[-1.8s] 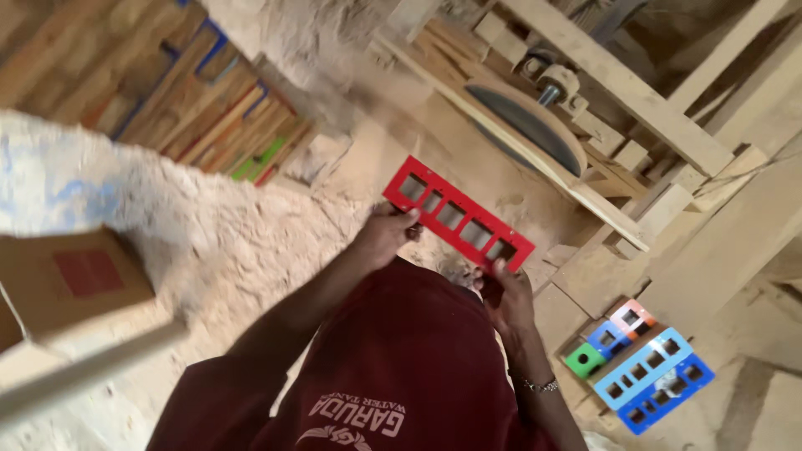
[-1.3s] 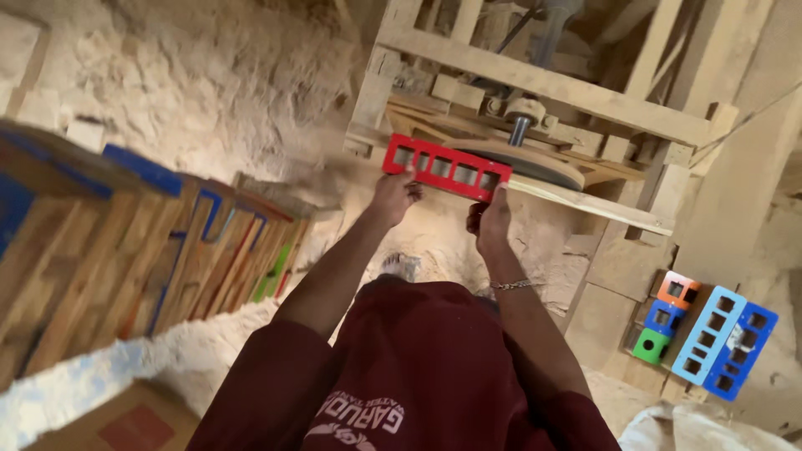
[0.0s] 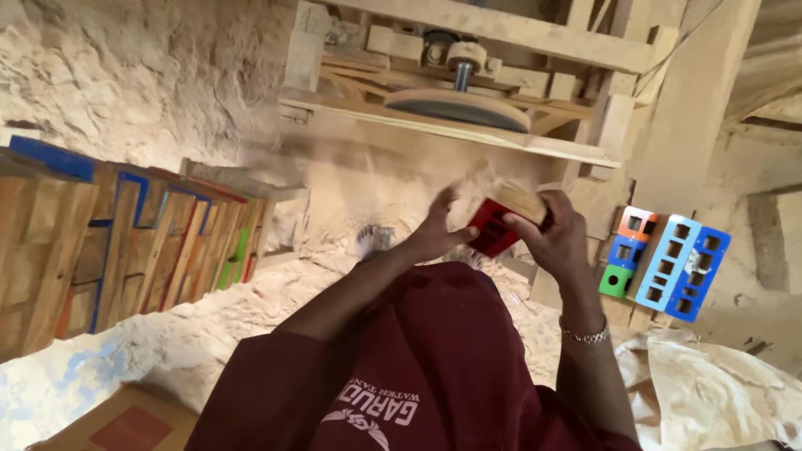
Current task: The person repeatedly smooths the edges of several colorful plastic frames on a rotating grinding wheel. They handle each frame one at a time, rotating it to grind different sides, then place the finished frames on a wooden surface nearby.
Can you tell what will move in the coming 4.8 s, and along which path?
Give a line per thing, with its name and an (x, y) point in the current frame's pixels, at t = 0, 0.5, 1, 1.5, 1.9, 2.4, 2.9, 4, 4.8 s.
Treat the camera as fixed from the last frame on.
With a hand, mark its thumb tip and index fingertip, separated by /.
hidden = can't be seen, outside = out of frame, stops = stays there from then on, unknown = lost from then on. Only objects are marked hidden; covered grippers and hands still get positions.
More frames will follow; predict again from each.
red-faced wooden switch frame: (504, 220) (442, 180) (490, 184) (496, 226) (444, 155) (417, 136) (543, 151) (446, 166) (531, 186)
left hand: (474, 230)/(459, 193) (432, 159)/(443, 169) (483, 159)/(481, 171) (480, 191)/(485, 179) (407, 158)/(404, 153) (386, 139)/(385, 131) (511, 150)/(507, 145) (440, 136)/(441, 148) (523, 160)/(522, 163)
right hand: (518, 214)/(538, 202) (465, 157)/(441, 169) (514, 154)/(488, 177) (501, 188)/(501, 194) (508, 172)/(485, 181) (479, 136)/(460, 157) (607, 159)/(579, 176) (468, 136)/(447, 153) (541, 158)/(526, 173)

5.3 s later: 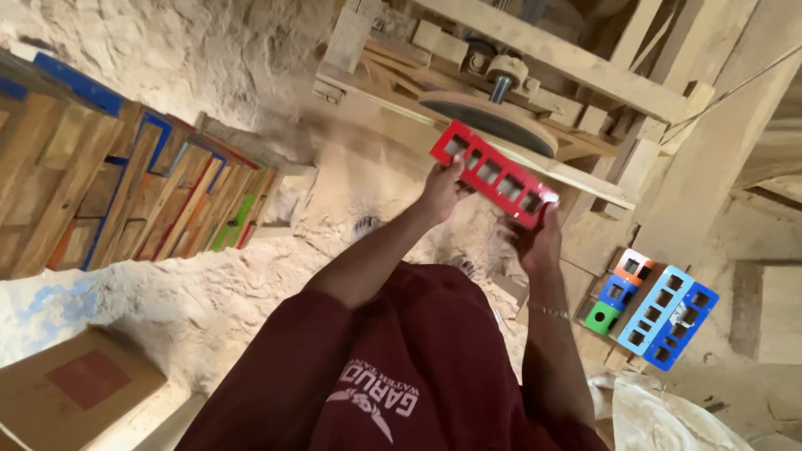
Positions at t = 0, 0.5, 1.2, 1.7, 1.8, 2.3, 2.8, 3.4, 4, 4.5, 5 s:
red-faced wooden switch frame: (494, 175) (471, 196) (468, 198) (454, 221) (448, 228) (441, 191) (433, 169) (453, 215) (472, 184) (488, 173) (439, 218)
left hand: (459, 162)/(468, 164) (463, 157)/(469, 168) (463, 159)/(463, 171) (449, 217)/(452, 178) (438, 216)/(442, 181) (396, 212)/(402, 215) (388, 181)/(393, 183) (412, 186)/(409, 169) (450, 147)/(459, 160) (455, 149)/(460, 159) (446, 178)/(448, 158)
right hand: (555, 212)/(525, 207) (504, 242)/(470, 237) (491, 250)/(465, 246) (472, 222)/(492, 200) (472, 215)/(486, 200) (486, 162)/(484, 175) (482, 151)/(491, 172) (496, 226)/(487, 228) (513, 207)/(495, 214) (530, 197)/(510, 209) (473, 214)/(489, 202)

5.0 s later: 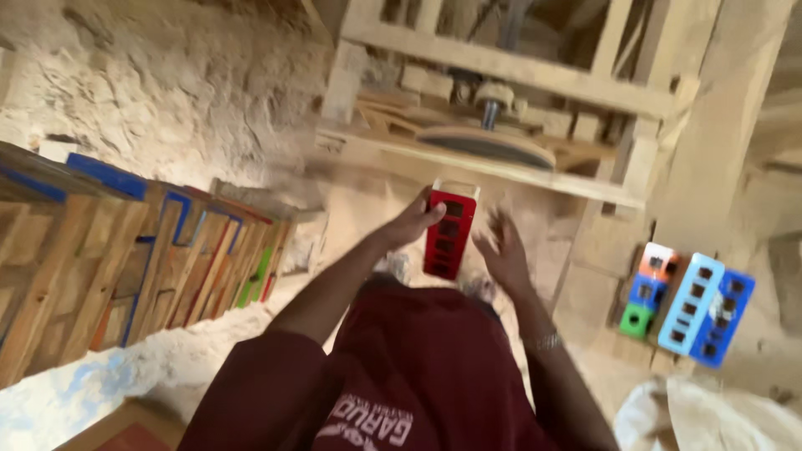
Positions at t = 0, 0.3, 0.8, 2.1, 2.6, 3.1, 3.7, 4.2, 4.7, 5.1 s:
red-faced wooden switch frame: (449, 231) (435, 215) (440, 202) (488, 225) (703, 338) (713, 273) (660, 272) (660, 265) (659, 257) (659, 250)
left hand: (446, 191)/(445, 172) (421, 209)/(416, 193) (407, 228)/(419, 233) (436, 240)/(429, 219) (563, 310)/(580, 310) (464, 275)/(458, 256) (480, 302)/(481, 286) (281, 238)/(237, 211) unknown
right hand: (479, 220)/(493, 205) (472, 191)/(467, 190) (479, 155)/(482, 179) (528, 215)/(514, 204) (716, 363)/(671, 328) (639, 311)/(658, 281) (623, 305)/(628, 281) (557, 273)/(556, 252) (523, 249)/(527, 245) (442, 267)/(428, 227)

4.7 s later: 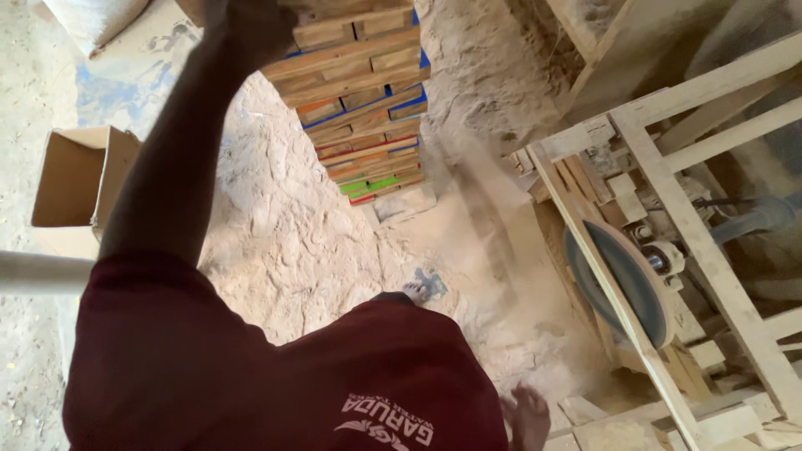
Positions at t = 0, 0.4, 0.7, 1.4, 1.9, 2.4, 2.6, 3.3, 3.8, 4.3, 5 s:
blue-faced wooden switch frame: hidden (453, 146) (517, 237) (537, 213) (552, 226) (619, 340) (642, 371) (526, 300) (535, 277) (580, 340) (549, 261)
right hand: (523, 379)/(527, 382) (475, 309)/(493, 276) (512, 317)/(516, 305) (566, 262)/(542, 261) (589, 272)/(562, 269) (673, 400)/(637, 389) (696, 435)/(661, 419) (563, 297)/(542, 295) (577, 274)/(544, 273) (624, 336)/(593, 324) (579, 321)/(547, 316)

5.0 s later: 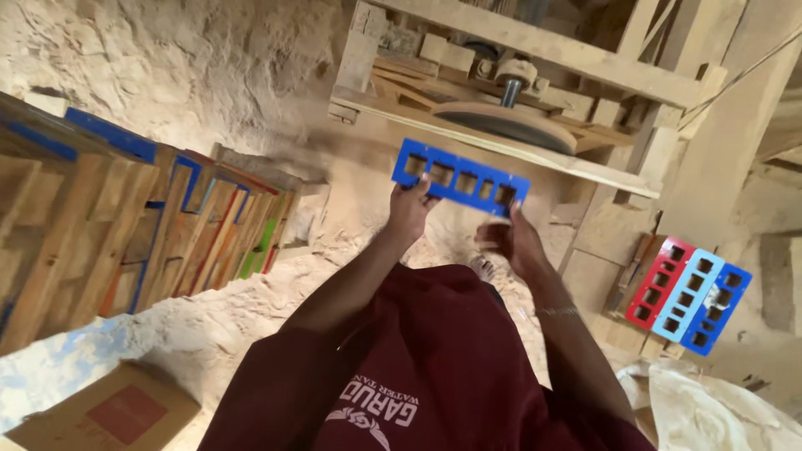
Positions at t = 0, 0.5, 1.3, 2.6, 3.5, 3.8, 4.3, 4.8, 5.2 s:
blue-faced wooden switch frame: (460, 179) (433, 143) (588, 204) (536, 220) (522, 188) (512, 197) (522, 186) (490, 222) (486, 242)
left hand: (424, 184)/(421, 176) (404, 145)/(403, 143) (542, 210)/(542, 215) (532, 189)/(526, 198) (482, 174)/(489, 174) (484, 171)/(490, 179) (489, 169)/(487, 175) (486, 198)/(475, 178) (470, 234)/(465, 199)
right hand: (520, 208)/(496, 222) (493, 160)/(468, 175) (660, 220)/(637, 222) (561, 191)/(535, 198) (583, 206)/(553, 210) (565, 226)/(533, 230) (578, 211)/(550, 220) (513, 256)/(505, 253) (524, 219)/(520, 206)

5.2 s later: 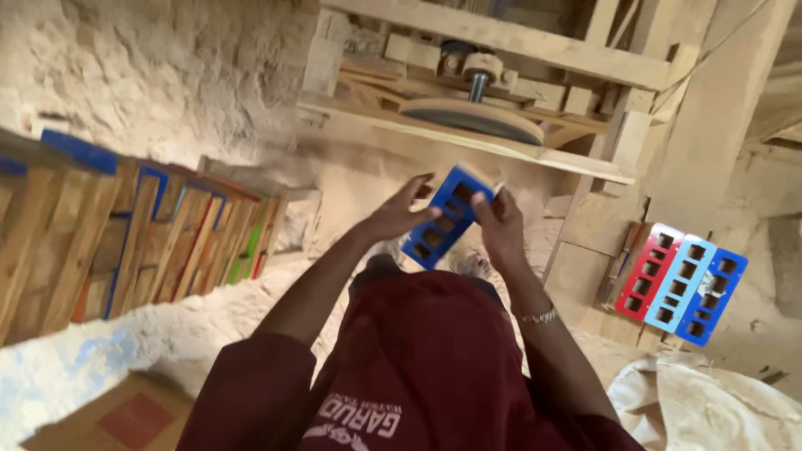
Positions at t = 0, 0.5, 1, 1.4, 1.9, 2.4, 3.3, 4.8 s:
blue-faced wooden switch frame: (447, 218) (439, 183) (412, 165) (420, 193) (487, 166) (460, 183) (439, 194) (472, 208)
left hand: (432, 211)/(428, 177) (403, 212)/(412, 217) (369, 176)/(370, 180) (374, 167)/(368, 156) (441, 146)/(456, 155) (441, 141)/(453, 153) (441, 175)/(437, 152) (414, 225)/(412, 204)
right hand: (479, 191)/(478, 178) (475, 141)/(473, 157) (463, 150)/(469, 156) (473, 202)/(470, 202) (526, 165)/(523, 177) (496, 209)/(475, 217) (470, 179)/(465, 170) (522, 197)/(501, 186)

